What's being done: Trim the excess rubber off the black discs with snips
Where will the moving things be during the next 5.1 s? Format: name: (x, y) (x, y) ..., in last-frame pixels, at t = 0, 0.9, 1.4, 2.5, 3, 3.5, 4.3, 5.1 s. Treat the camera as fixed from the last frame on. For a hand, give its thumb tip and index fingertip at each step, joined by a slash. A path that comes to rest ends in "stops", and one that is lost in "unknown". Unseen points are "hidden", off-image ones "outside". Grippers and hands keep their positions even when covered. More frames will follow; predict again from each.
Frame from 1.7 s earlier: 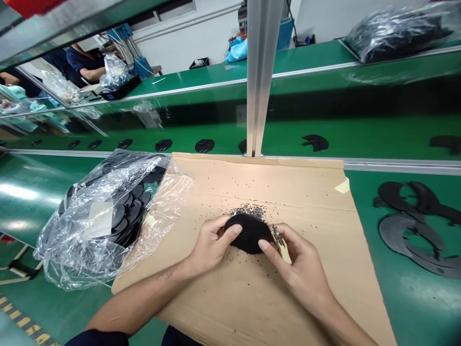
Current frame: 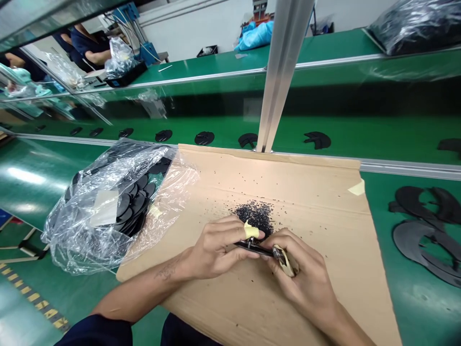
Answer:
yellow-handled snips: (282, 259) (274, 238) (288, 250) (283, 259) (283, 245) (277, 245) (277, 246) (282, 251)
black rubber disc: (254, 249) (247, 240) (254, 240) (249, 252) (247, 233) (249, 236) stops
left hand: (263, 255)/(268, 238) (259, 247)/(264, 234) (259, 245)/(262, 234) (253, 242)/(258, 251) (256, 242)/(261, 229) (254, 242)/(262, 228) (255, 242)/(261, 232) (253, 236)/(254, 226)
right hand: (267, 248)/(264, 251) (284, 234)/(271, 226) (271, 241)/(270, 237) (266, 249)/(263, 252) (273, 240)/(274, 226) (273, 241)/(268, 225) (280, 239)/(272, 232) (277, 241)/(269, 236)

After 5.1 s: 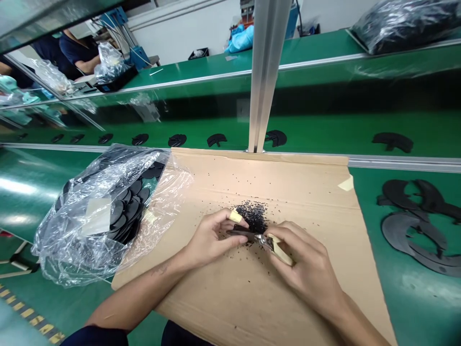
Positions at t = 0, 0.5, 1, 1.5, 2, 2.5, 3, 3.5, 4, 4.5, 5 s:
yellow-handled snips: (275, 248) (282, 238) (276, 245) (274, 246) (282, 235) (281, 247) (285, 238) (291, 231) (295, 231) (279, 239) (282, 239)
black rubber disc: (246, 234) (248, 238) (248, 243) (248, 243) (246, 229) (252, 237) (245, 215) (218, 134) stops
notched black rubber piece: (216, 139) (216, 139) (216, 139) (216, 139) (216, 139) (216, 139) (216, 139) (228, 138) (237, 137) (249, 237) (255, 243)
left hand: (247, 235)/(247, 225) (234, 229)/(252, 226) (245, 238)/(254, 232) (247, 242)/(256, 232) (241, 229)/(240, 222) (249, 239)/(249, 229) (243, 202)/(243, 196) (225, 124)/(221, 122) (230, 144)/(231, 136) (199, 202)/(205, 201) (146, 199)/(144, 194)
right hand: (271, 239)/(262, 234) (279, 234)/(269, 225) (272, 237)/(265, 227) (277, 236)/(269, 232) (284, 227)/(276, 221) (277, 239)/(269, 234) (283, 230)/(277, 227) (296, 225)/(288, 222) (293, 223)/(288, 217) (271, 235)/(267, 225) (271, 232)/(268, 227)

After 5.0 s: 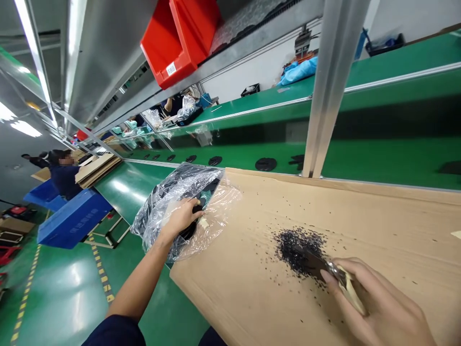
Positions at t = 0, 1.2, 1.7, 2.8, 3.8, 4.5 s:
yellow-handled snips: (346, 284) (357, 284) (363, 289) (354, 293) (352, 301) (359, 289)
black rubber disc: hidden (304, 266) (309, 266) (304, 266) (303, 273) (285, 253)
notched black rubber piece: (315, 262) (326, 271) (330, 271) (320, 266) (313, 273) (294, 252)
left hand: (200, 212)/(199, 208) (298, 264)/(299, 256) (301, 259)/(297, 247) (302, 265)/(303, 257) (308, 279)/(316, 264) (288, 235)/(291, 234)
right hand: (330, 271)/(327, 266) (326, 268)/(329, 272) (326, 267)/(331, 273) (325, 277)/(324, 265) (320, 283)/(317, 279) (325, 276)/(324, 259)

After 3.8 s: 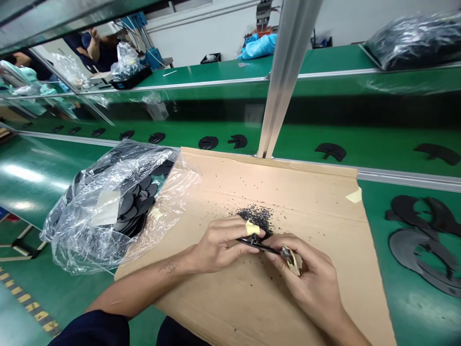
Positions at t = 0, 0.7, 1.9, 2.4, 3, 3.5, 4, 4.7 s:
yellow-handled snips: (291, 259) (297, 248) (275, 250) (275, 249) (283, 243) (263, 259) (276, 249) (275, 248)
black rubber disc: (256, 244) (241, 228) (246, 237) (245, 237) (239, 222) (245, 232) (248, 237) (246, 241)
notched black rubber piece: (266, 248) (249, 230) (253, 240) (252, 240) (247, 225) (251, 233) (255, 241) (254, 245)
left hand: (260, 249)/(267, 235) (245, 211)/(248, 208) (251, 243)/(256, 232) (252, 246)/(256, 235) (245, 222)/(245, 215) (249, 231)/(251, 226) (243, 229)/(254, 224) (244, 234)/(256, 231)
right hand: (269, 249)/(267, 247) (274, 243)/(273, 227) (272, 247)/(265, 229) (275, 248)/(266, 233) (274, 244)/(270, 227) (263, 255)/(253, 241) (276, 246)/(271, 230) (272, 246)/(267, 229)

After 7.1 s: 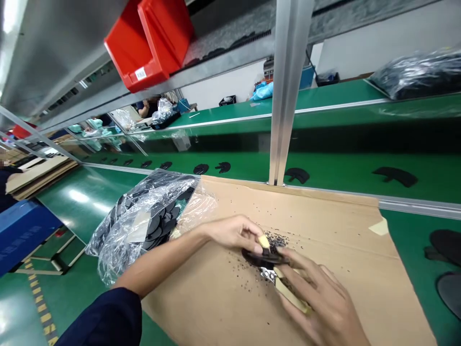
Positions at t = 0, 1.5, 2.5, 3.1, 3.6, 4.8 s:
yellow-handled snips: (282, 285) (294, 278) (313, 263) (303, 265) (294, 271) (292, 297)
black rubber disc: (261, 257) (215, 177) stops
black rubber disc: hidden hidden (254, 237) (250, 251) (261, 262) (257, 275)
notched black rubber piece: (269, 259) (216, 177) stops
notched black rubber piece: (224, 167) (268, 261) (289, 261) (286, 264) (283, 273) (274, 287)
left hand: (265, 242)/(267, 245) (206, 211)/(207, 213) (251, 250)/(258, 241) (257, 252)/(258, 240) (264, 260)/(266, 249) (262, 277)/(271, 261)
right hand: (288, 275)/(277, 264) (286, 274)/(280, 256) (291, 255)/(291, 264) (278, 260)/(280, 264) (270, 266)/(271, 264) (283, 287)/(268, 275)

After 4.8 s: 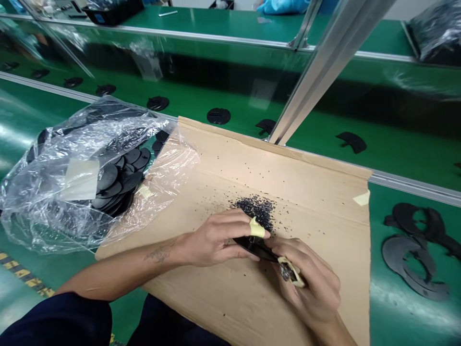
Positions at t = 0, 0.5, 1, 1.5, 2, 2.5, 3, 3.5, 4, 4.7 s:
yellow-handled snips: (290, 271) (287, 266) (293, 265) (288, 271) (282, 283) (278, 287) (296, 263) (291, 270) (281, 272) (279, 264)
black rubber disc: (254, 247) (252, 246) (253, 244) (258, 242) (255, 253) (255, 254) (256, 254) (244, 263) (241, 267) (241, 262)
notched black rubber piece: (265, 253) (264, 251) (266, 249) (266, 249) (263, 257) (262, 257) (267, 254) (256, 264) (253, 269) (252, 262)
left hand: (262, 254)/(274, 236) (260, 252)/(270, 242) (264, 261)/(270, 236) (259, 244)/(273, 235) (256, 250)/(276, 238) (252, 246)/(275, 242) (256, 244)/(265, 246) (259, 256)/(257, 254) (258, 260)/(251, 259) (254, 251)/(252, 251)
right hand: (276, 255)/(268, 249) (273, 253)/(265, 249) (275, 251)/(270, 248) (271, 255)/(269, 249) (279, 262)/(268, 259) (272, 266)/(265, 262) (274, 250)/(273, 251) (266, 257)/(269, 263) (265, 258)/(261, 263) (262, 254)/(258, 256)

